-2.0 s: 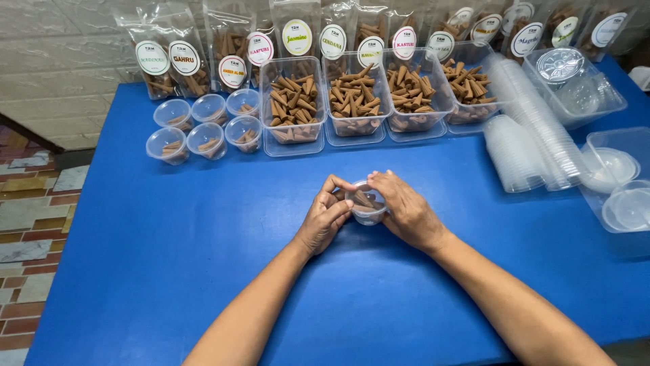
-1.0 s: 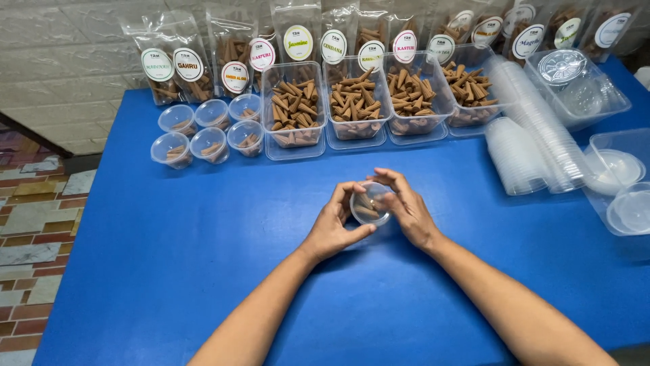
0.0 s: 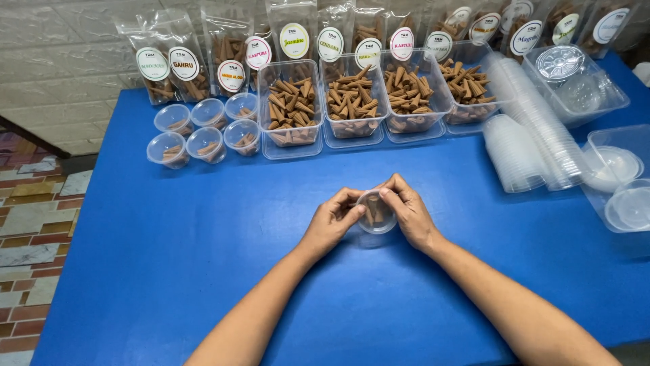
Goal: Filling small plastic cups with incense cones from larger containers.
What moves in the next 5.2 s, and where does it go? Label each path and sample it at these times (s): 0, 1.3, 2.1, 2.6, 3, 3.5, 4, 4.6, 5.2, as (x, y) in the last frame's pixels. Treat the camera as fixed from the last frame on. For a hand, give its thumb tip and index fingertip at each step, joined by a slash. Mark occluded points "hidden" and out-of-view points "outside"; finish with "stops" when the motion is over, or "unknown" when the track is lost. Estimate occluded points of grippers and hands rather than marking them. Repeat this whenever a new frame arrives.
lidded clear plastic cup of incense cones: (375, 212) (188, 128) (157, 107) stops
left hand: (365, 207)/(370, 195) (219, 129)/(159, 121) (177, 109)/(124, 100) (336, 171)/(315, 146) (406, 237)/(399, 212) (404, 231)/(396, 212) (394, 223)/(388, 203) (376, 213)/(369, 192) (377, 214)/(370, 192)
right hand: (382, 189)/(380, 196) (378, 193)/(369, 186) (369, 199)/(363, 193) (368, 204)/(362, 199) (381, 218)/(367, 204) (376, 215)/(371, 207) (380, 203)/(377, 203) (537, 191)/(545, 177) (554, 178)/(542, 173)

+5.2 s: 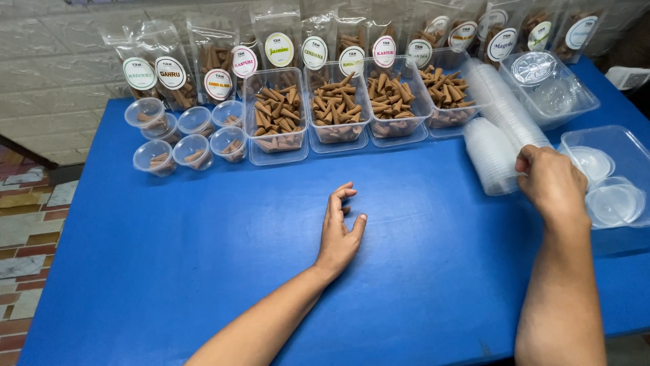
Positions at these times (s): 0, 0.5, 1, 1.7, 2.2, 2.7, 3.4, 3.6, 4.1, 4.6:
small clear plastic cup: (503, 183) (513, 193) (440, 195) (316, 181) (281, 171) stops
left hand: (363, 217)/(355, 195) (362, 218)/(355, 195) (386, 236)/(369, 194) (337, 193)/(296, 162) (302, 176)/(256, 158) stops
right hand: (533, 179)/(521, 174) (543, 192)/(532, 173) (454, 186)/(454, 181) (379, 192)/(376, 191) (364, 204)/(361, 202) (284, 132)/(286, 126) (263, 129)/(292, 145) (269, 118)/(289, 133) (293, 166)/(289, 156) (292, 156)/(294, 162)

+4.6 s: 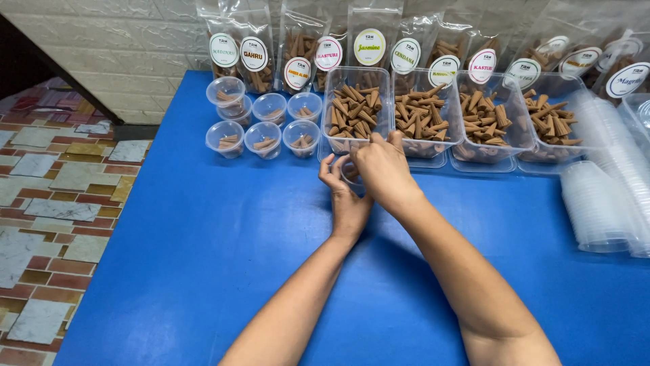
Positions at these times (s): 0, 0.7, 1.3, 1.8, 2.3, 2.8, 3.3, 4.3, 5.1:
right hand: (362, 161)/(364, 168) (379, 133)/(378, 136) (359, 135)/(371, 141) (357, 133)/(374, 151) (358, 129)/(374, 146) (369, 107)/(369, 131) (358, 152)/(358, 135) (355, 179)/(350, 175) (355, 128)/(368, 139)

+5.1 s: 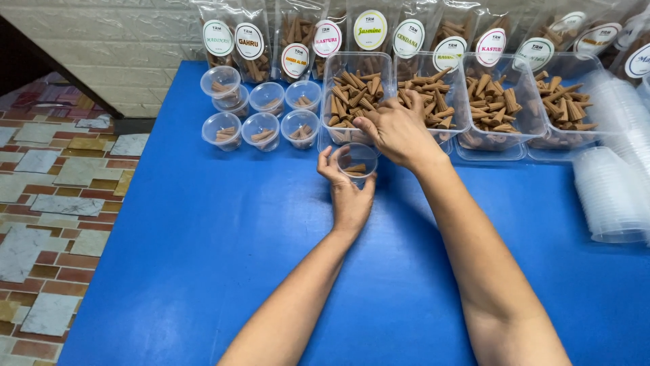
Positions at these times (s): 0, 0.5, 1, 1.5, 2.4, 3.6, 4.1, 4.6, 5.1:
right hand: (355, 118)/(369, 128) (344, 121)/(364, 137) (349, 117)/(379, 142) (348, 116)/(364, 133) (343, 114)/(364, 137) (363, 168)/(367, 165) (362, 168)/(366, 166) (362, 162)/(366, 158) (358, 116)/(374, 127)

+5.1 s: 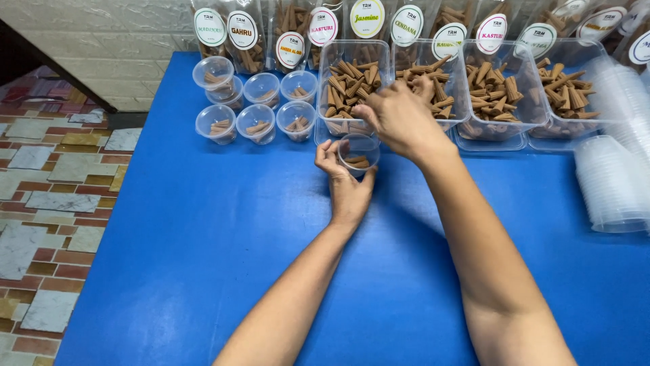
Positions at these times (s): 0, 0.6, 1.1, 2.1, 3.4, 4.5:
small clear plastic cup: (359, 154) (358, 154) (356, 154) (361, 154) (401, 175) (436, 217)
left hand: (377, 167)/(331, 143) (375, 166)/(330, 142) (375, 165)/(330, 142) (379, 167)/(336, 144) (415, 195)/(381, 149) (444, 242)/(427, 178)
right hand: (355, 106)/(372, 117) (346, 111)/(370, 130) (347, 104)/(368, 129) (358, 107)/(359, 116) (443, 176)/(441, 179) outside

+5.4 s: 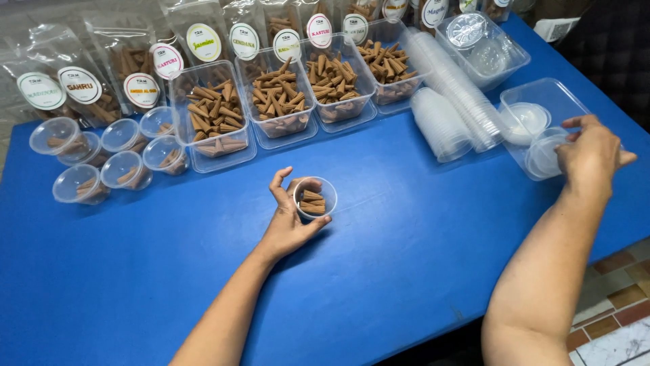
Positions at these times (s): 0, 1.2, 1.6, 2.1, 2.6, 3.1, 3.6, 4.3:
small clear plastic cup: (314, 198) (313, 198) (311, 199) (311, 201) (313, 201) (314, 195) (318, 195) (319, 214)
round clear plastic lid: (549, 153) (306, 192) (304, 197) (307, 197) (311, 196) (310, 191) (314, 192) (316, 213)
left hand: (330, 217)/(294, 171) (330, 223)/(291, 168) (328, 219)/(304, 179) (330, 219)/(304, 190) (331, 218)/(306, 191) (300, 189)/(299, 178) (299, 185)/(301, 175) (311, 191)/(312, 201)
right hand: (564, 154)/(564, 129) (316, 194)/(310, 183) (317, 219)/(302, 193) (311, 214)/(294, 196) (311, 211)/(294, 198) (305, 240)/(300, 186) (328, 187)/(325, 165) (324, 191)/(318, 194)

